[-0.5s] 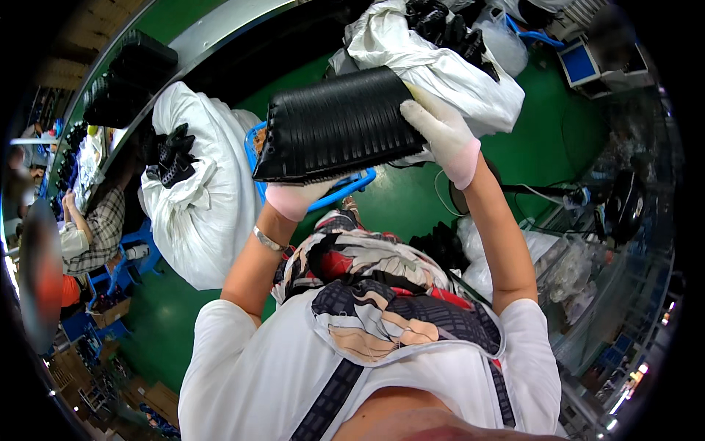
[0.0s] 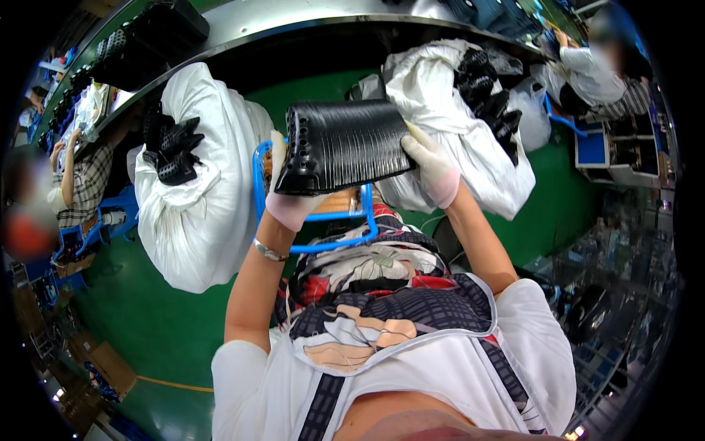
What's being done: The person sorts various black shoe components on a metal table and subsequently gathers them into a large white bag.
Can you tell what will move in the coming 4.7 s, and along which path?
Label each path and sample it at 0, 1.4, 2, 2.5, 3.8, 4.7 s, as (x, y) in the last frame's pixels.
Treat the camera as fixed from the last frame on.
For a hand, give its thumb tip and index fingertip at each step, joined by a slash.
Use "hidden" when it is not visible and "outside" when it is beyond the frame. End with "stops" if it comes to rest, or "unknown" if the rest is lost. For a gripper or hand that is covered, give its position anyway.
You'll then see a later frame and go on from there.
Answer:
stack of black shoe components: (344, 146) (316, 3) (329, 5) outside outside outside
left hand: (291, 145)/(316, 125) outside outside outside/(303, 4) (272, 181)/(284, 180) (290, 194)/(302, 192)
right hand: (404, 137)/(391, 121) (327, 5)/(321, 2) outside outside outside outside

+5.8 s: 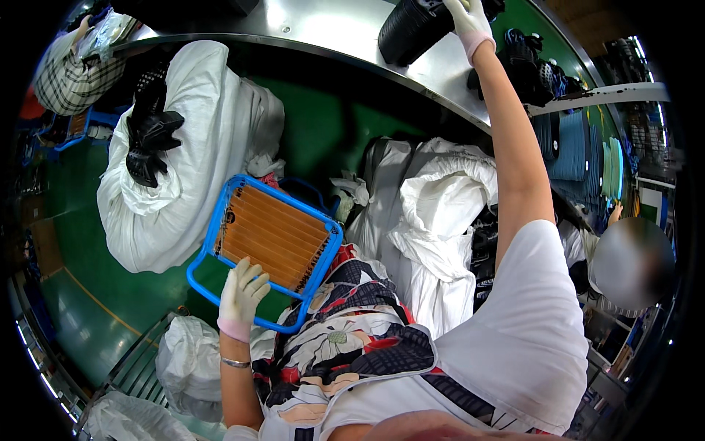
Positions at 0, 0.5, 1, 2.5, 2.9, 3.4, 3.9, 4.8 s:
stack of black shoe components: (416, 28) (413, 27) (407, 34) (489, 79) (489, 79) hidden hidden hidden
left hand: (228, 270)/(247, 260) (228, 270)/(246, 259) (361, 54)/(350, 41) (211, 288)/(209, 264) (205, 373)/(198, 350) outside/(202, 433) outside unknown
right hand: outside outside (422, 5)/(436, 3) (394, 217)/(397, 202) (251, 329)/(245, 317) (235, 380)/(232, 373) (196, 393)/(195, 384) outside

